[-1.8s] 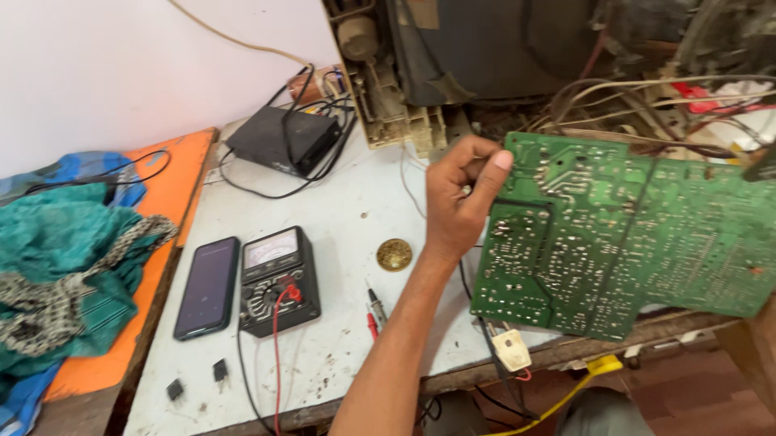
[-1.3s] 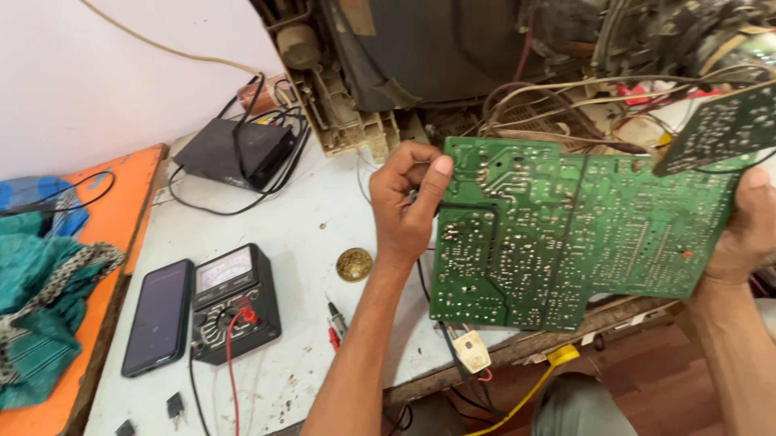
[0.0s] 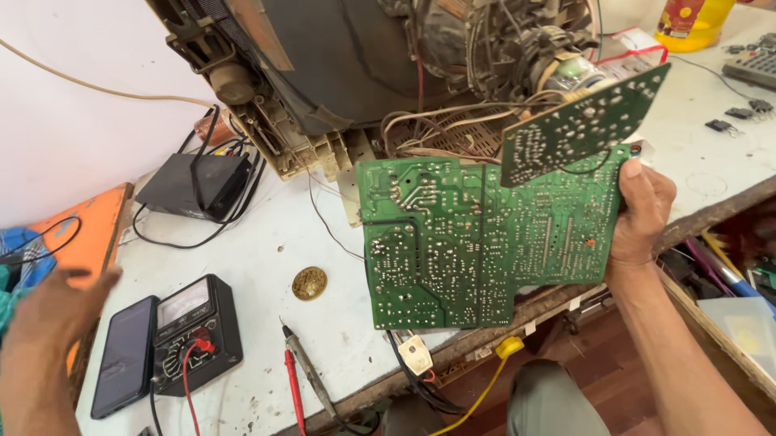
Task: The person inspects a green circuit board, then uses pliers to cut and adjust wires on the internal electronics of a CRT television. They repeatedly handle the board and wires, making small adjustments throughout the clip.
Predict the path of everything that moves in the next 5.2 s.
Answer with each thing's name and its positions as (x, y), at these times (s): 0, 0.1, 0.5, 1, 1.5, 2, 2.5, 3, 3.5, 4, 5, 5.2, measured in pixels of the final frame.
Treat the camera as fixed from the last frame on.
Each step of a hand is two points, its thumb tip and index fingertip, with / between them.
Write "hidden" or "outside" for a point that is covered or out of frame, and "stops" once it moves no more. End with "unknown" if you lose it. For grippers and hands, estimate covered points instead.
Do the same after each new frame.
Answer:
left hand: (119, 274)/(77, 271) (143, 301)/(99, 290) (147, 325)/(129, 307) (143, 289)/(97, 287) (321, 173)/(320, 178) (360, 197)/(348, 177) (363, 197)/(352, 159) (364, 201)/(352, 161) stops
right hand: (635, 165)/(602, 197) (634, 163)/(601, 193) (631, 162)/(596, 185) (632, 165)/(594, 183) (633, 163)/(595, 187) (639, 163)/(595, 180) (642, 165)/(599, 176) (647, 161)/(603, 174) (640, 163)/(591, 177) (644, 166)/(602, 180) (643, 164)/(599, 176) (643, 163)/(599, 187)

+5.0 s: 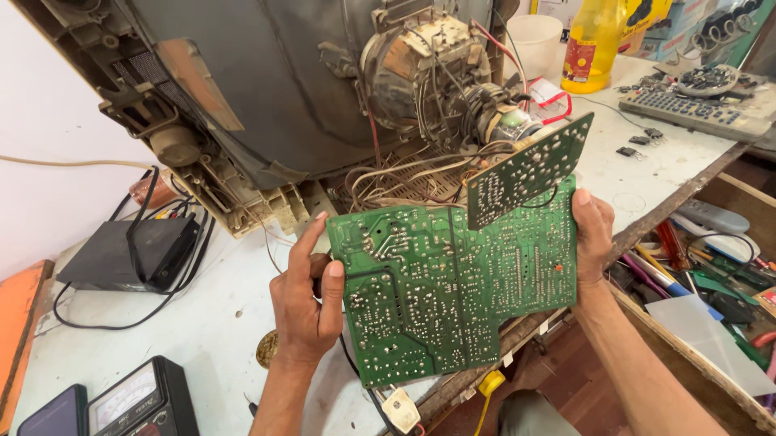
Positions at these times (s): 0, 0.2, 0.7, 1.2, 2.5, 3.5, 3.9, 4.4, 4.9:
large green circuit board with brown component side: (453, 281) (454, 281) (455, 282) (457, 283) (491, 325) (439, 272) (446, 266) (435, 258) (429, 258)
left hand: (336, 259)/(320, 216) (336, 260)/(320, 216) (337, 260)/(322, 216) (339, 261)/(326, 225) (325, 361)/(305, 356) (467, 387)/(471, 375) (452, 364)/(456, 346) (307, 261)/(316, 238) (286, 252)/(287, 247)
right hand: (586, 193)/(550, 206) (586, 193)/(552, 215) (586, 194)/(550, 208) (587, 197)/(554, 211) (677, 293)/(645, 292) (562, 176)/(527, 170) (501, 181)/(491, 163) (487, 194)/(486, 158) (481, 194)/(477, 155)

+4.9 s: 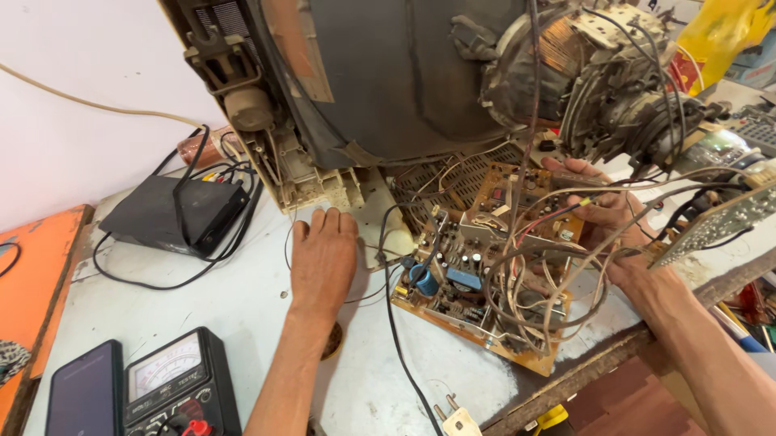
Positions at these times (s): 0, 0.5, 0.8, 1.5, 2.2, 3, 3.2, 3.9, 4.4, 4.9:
large green circuit board with brown component side: (497, 266) (488, 267) (490, 270) (491, 269) (490, 271) (481, 260) stops
left hand: (345, 237)/(346, 233) (362, 246)/(368, 237) (343, 238)/(344, 225) (348, 245)/(340, 217) (426, 293)/(417, 261) (425, 292)/(418, 276) (425, 289)/(421, 273) (388, 264)/(421, 245) (341, 256)/(354, 249) (395, 258)/(388, 246)
right hand: (573, 207)/(569, 163) (566, 209)/(562, 166) (566, 211)/(564, 169) (566, 211)/(565, 173) (561, 209)/(555, 188) (523, 190)/(523, 167) stops

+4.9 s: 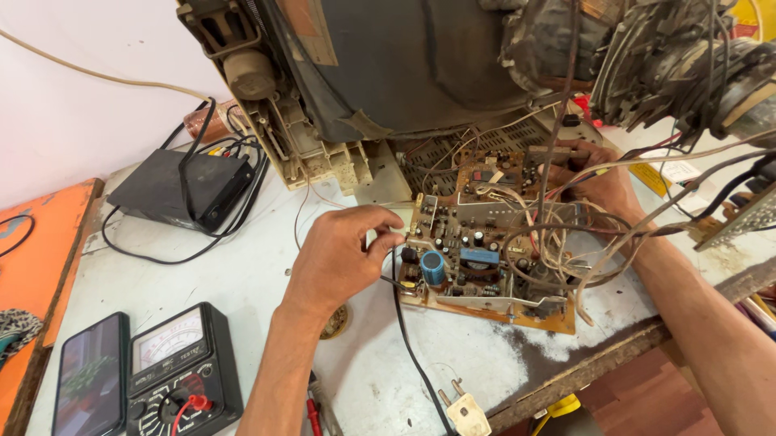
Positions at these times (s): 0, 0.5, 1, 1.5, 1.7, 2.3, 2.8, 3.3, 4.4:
left hand: (404, 241)/(398, 227) (435, 267)/(393, 266) (439, 268)/(398, 263) (441, 269)/(404, 261) (440, 267)/(406, 262) (439, 264)/(408, 259) (439, 259)/(411, 258) (437, 259)/(412, 260) (440, 262)/(412, 265)

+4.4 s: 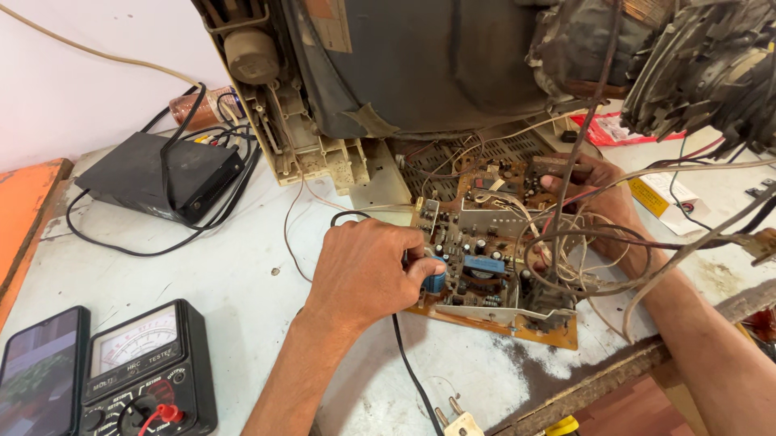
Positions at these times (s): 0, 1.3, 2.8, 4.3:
right hand: (544, 182)/(542, 167) (543, 180)/(544, 166) (543, 180)/(544, 162) (560, 192)/(567, 191)

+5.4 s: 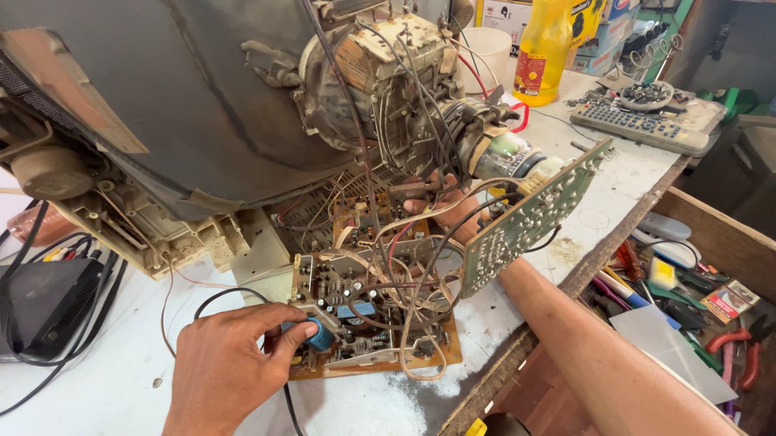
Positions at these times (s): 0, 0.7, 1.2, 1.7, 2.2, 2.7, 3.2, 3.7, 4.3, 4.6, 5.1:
large green circuit board with brown component side: (373, 294) (373, 300) (376, 290) (378, 285) (374, 277) (372, 277) (379, 276) stops
left hand: (318, 324)/(301, 315) (314, 329)/(306, 317) (317, 349)/(310, 312) (320, 349)/(311, 320) (334, 339)/(310, 337) (355, 337)/(334, 328) (364, 343)/(337, 338) (363, 342)/(336, 339) (362, 342)/(338, 335) (362, 341)/(343, 323) (364, 341)/(345, 323)
right hand: (418, 201)/(422, 186) (409, 206)/(412, 184) (410, 207)/(415, 186) (410, 202)/(413, 182) (395, 193)/(399, 174) (384, 190)/(389, 168) stops

